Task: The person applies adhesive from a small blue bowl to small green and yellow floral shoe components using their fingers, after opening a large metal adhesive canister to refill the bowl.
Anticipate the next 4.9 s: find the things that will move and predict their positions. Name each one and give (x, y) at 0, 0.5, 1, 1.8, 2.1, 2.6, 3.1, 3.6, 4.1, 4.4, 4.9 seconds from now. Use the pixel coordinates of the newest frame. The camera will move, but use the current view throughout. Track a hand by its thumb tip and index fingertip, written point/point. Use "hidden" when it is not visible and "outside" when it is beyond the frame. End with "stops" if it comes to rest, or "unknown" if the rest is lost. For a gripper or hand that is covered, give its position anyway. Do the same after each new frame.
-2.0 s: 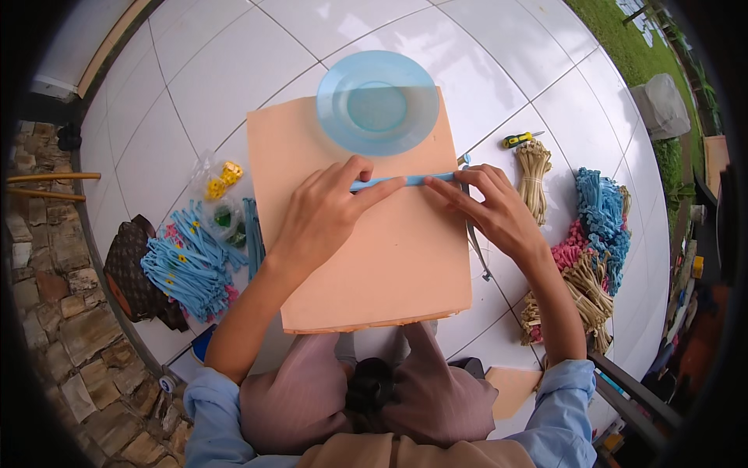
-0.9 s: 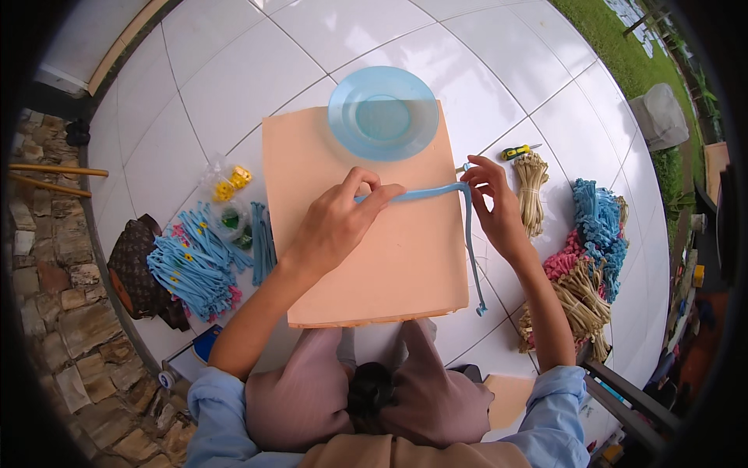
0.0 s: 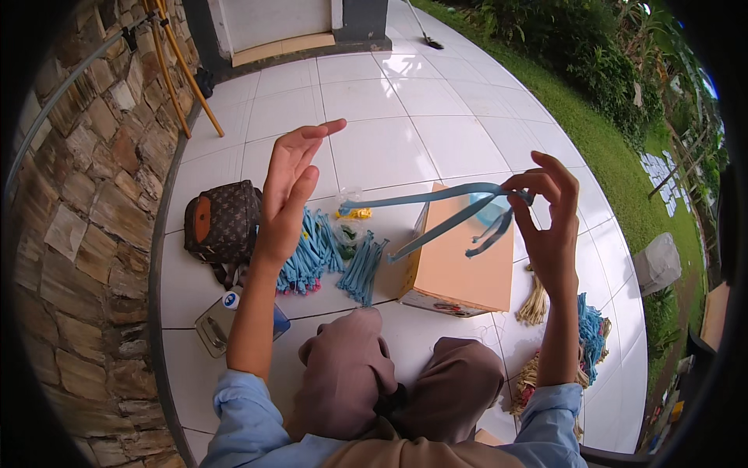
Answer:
light blue sandal straps: (473, 192) (341, 231) (367, 279) hidden hidden hidden hidden hidden hidden hidden hidden
clear plastic bag of green flowers: (346, 238) (346, 238) (346, 238) (353, 240) (349, 224) (454, 203) (449, 228) (449, 228) (444, 234) (441, 241) (455, 226)
left hand: (323, 171)/(328, 126) (365, 273)/(353, 233) (369, 266)/(362, 253) (356, 243)/(352, 230) (345, 235)/(340, 222) (448, 217)/(448, 189) (443, 231)/(440, 220) (436, 236)/(438, 223) (432, 230)/(433, 224) (430, 228)/(431, 223) (450, 225)/(453, 210)
right hand: (511, 197)/(533, 152) (360, 211)/(374, 185) (366, 278)/(381, 268) (355, 239)/(372, 224) (353, 229)/(367, 206) (474, 208)/(492, 169) (460, 221)/(461, 204) (460, 230)/(459, 208) (447, 228)/(446, 211) (447, 232)/(444, 213) (461, 221)/(476, 207)

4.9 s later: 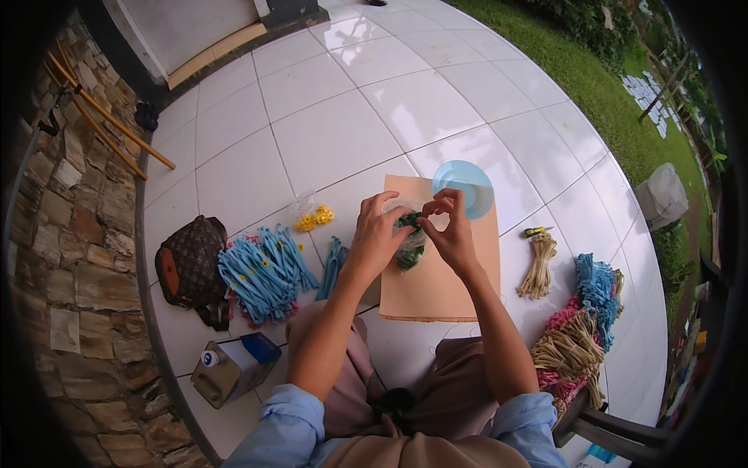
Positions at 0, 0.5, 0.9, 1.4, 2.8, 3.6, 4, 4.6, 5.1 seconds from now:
small green plastic flower: hidden hidden hidden (465, 241) (474, 256) stops
small green plastic flower: hidden hidden hidden hidden hidden hidden (464, 230) (477, 251) (477, 251)
small green plastic flower: hidden (452, 232) (461, 238) (466, 243) (459, 230) (467, 236) (462, 227) (462, 222) (482, 244)
left hand: (407, 228)/(407, 208) (443, 230)/(446, 230) (452, 233)/(453, 233) (460, 236)/(459, 237) (454, 234)/(451, 224) (461, 233)/(461, 232) (456, 229)/(454, 224) (457, 222)/(452, 219) (473, 238)/(472, 235)
right hand: (419, 221)/(435, 199) (457, 236)/(478, 215) (468, 237)/(489, 213) (475, 244)/(494, 222) (477, 251)/(488, 237) (466, 242)/(489, 224) (475, 231)/(492, 220) (480, 231)/(496, 215) (491, 241)/(511, 228)

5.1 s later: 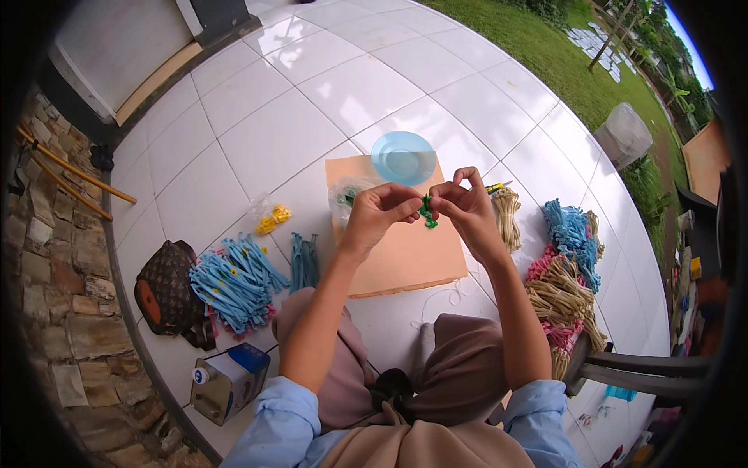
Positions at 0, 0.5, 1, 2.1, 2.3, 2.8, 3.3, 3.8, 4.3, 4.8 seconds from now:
clear plastic bag of green flowers: (346, 199) (346, 199) (363, 220) (357, 215) (356, 218) (360, 221) (360, 221) (360, 221) (354, 216) (324, 217)
small green plastic flower: (424, 204) (416, 238) stops
small green plastic flower: (428, 202) (434, 224) (439, 240) stops
small green plastic flower: hidden hidden hidden (365, 198) (368, 197) (385, 201) (402, 202) (416, 220) stops
small green plastic flower: hidden hidden hidden hidden hidden (384, 201) (380, 195) (367, 203) hidden hidden
left hand: (416, 201)/(416, 198) (414, 231)/(412, 229) (347, 191)/(344, 187) (364, 217)/(352, 197) (375, 209)/(366, 192) (382, 208)/(378, 201) (372, 195)/(370, 192) (362, 196)/(359, 191) (360, 217)/(330, 187) (337, 225)/(315, 175)
right hand: (434, 199)/(454, 183) (445, 228)/(448, 212) (420, 190)/(426, 177) (375, 190)/(382, 172) (380, 189)/(391, 172) (391, 197)/(406, 177) (413, 196)/(427, 180) (419, 200)/(421, 184) (375, 200)/(388, 173) (362, 192)/(363, 159)

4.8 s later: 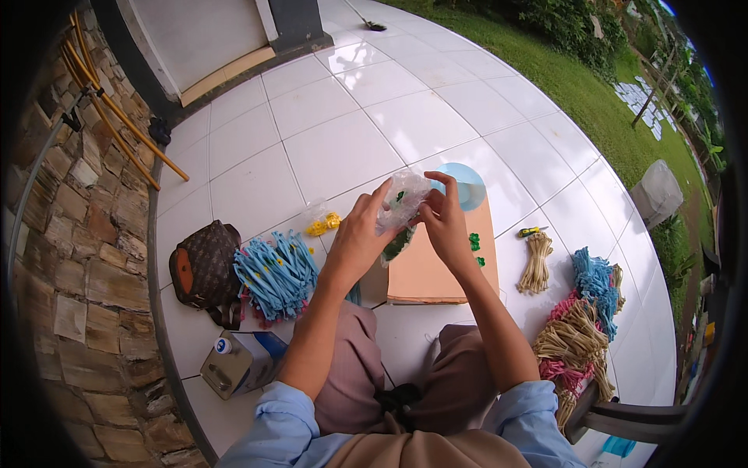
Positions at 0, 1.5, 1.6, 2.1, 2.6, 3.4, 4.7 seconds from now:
clear plastic bag of green flowers: (401, 211) hidden hidden (350, 221) stops
small green plastic flower: (458, 255) (458, 255) (458, 255) (458, 255) (458, 255) (458, 255) (469, 210)
left hand: (399, 228)/(389, 182) (333, 158)/(336, 145) (370, 142)/(377, 131) (438, 202)/(434, 181) (440, 218)/(437, 195) (440, 219)/(436, 195) (460, 209)/(462, 206)
right hand: (425, 204)/(430, 176) (390, 149)/(400, 126) (439, 125)/(439, 110) (462, 208)/(452, 195) (465, 215)/(450, 203) (463, 219)/(449, 210) (489, 224)/(484, 204)

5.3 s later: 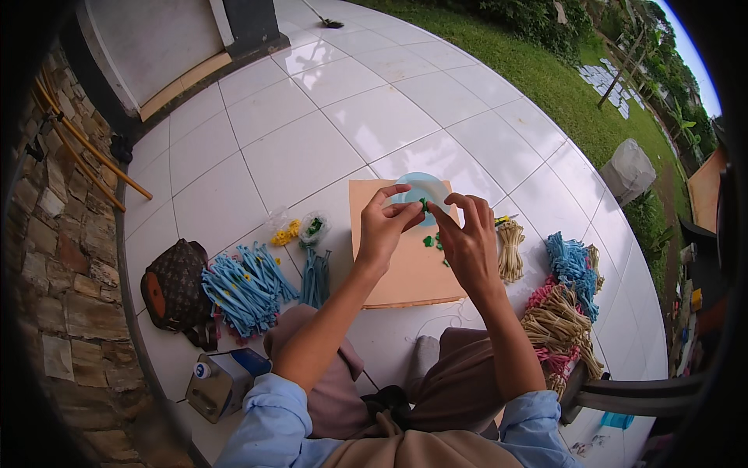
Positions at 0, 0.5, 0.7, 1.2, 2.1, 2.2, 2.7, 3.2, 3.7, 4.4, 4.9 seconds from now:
small green plastic flower: (423, 205) (420, 201) (414, 207) (383, 232) stops
small green plastic flower: (428, 241) (428, 241) (428, 241) (429, 241) (404, 216) (397, 209) (403, 209) (400, 206) (400, 208) (406, 196) (407, 193)
left hand: (418, 205)/(410, 189) (413, 203)/(401, 186) (405, 203)/(400, 194) (375, 222)/(377, 223) (400, 219)/(398, 214) (393, 213)/(391, 209) (399, 212)/(397, 210) (396, 208)/(394, 206) (393, 211)/(390, 210) (402, 201)/(406, 200) (403, 199)/(407, 197)
right hand: (445, 229)/(433, 205) (444, 225)/(428, 204) (464, 205)/(462, 189) (432, 243)/(432, 226) (420, 217)/(427, 200) (415, 224)/(424, 202) (412, 233)/(418, 210) (410, 231)/(411, 214) (427, 218)/(419, 210) (422, 210)/(412, 196) (420, 205)/(415, 191)

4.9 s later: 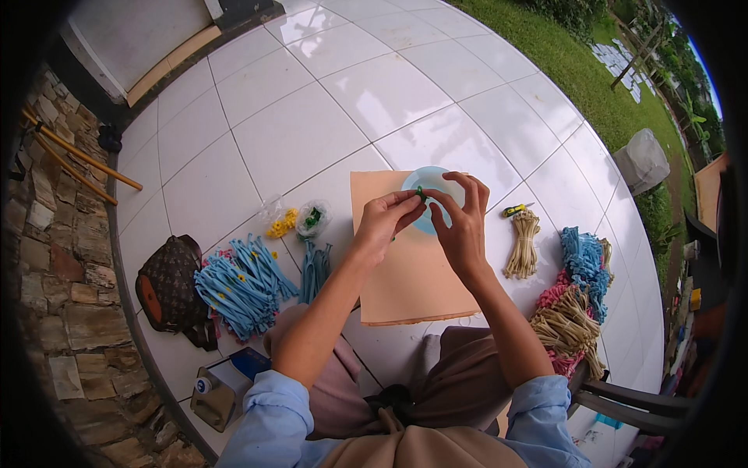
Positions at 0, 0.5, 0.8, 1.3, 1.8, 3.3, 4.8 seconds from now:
large metal adhesive canister: (226, 387) (226, 387) (226, 387) (226, 387) (226, 387) (162, 346) (390, 250)
small green plastic flower: (421, 193) (421, 192) (394, 209) (384, 217) (384, 217) (384, 217) hidden
left hand: (415, 198)/(419, 194) (414, 197)/(418, 191) (392, 210)/(386, 204) (364, 198)/(355, 201) (167, 357)/(173, 352) (134, 371)/(128, 367) (370, 305)/(286, 217)
right hand: (435, 207)/(430, 192) (443, 207)/(435, 194) (456, 195)/(458, 182) (425, 200)/(426, 188) (218, 319)/(208, 312) (211, 381)/(144, 321) (451, 216)/(487, 164)

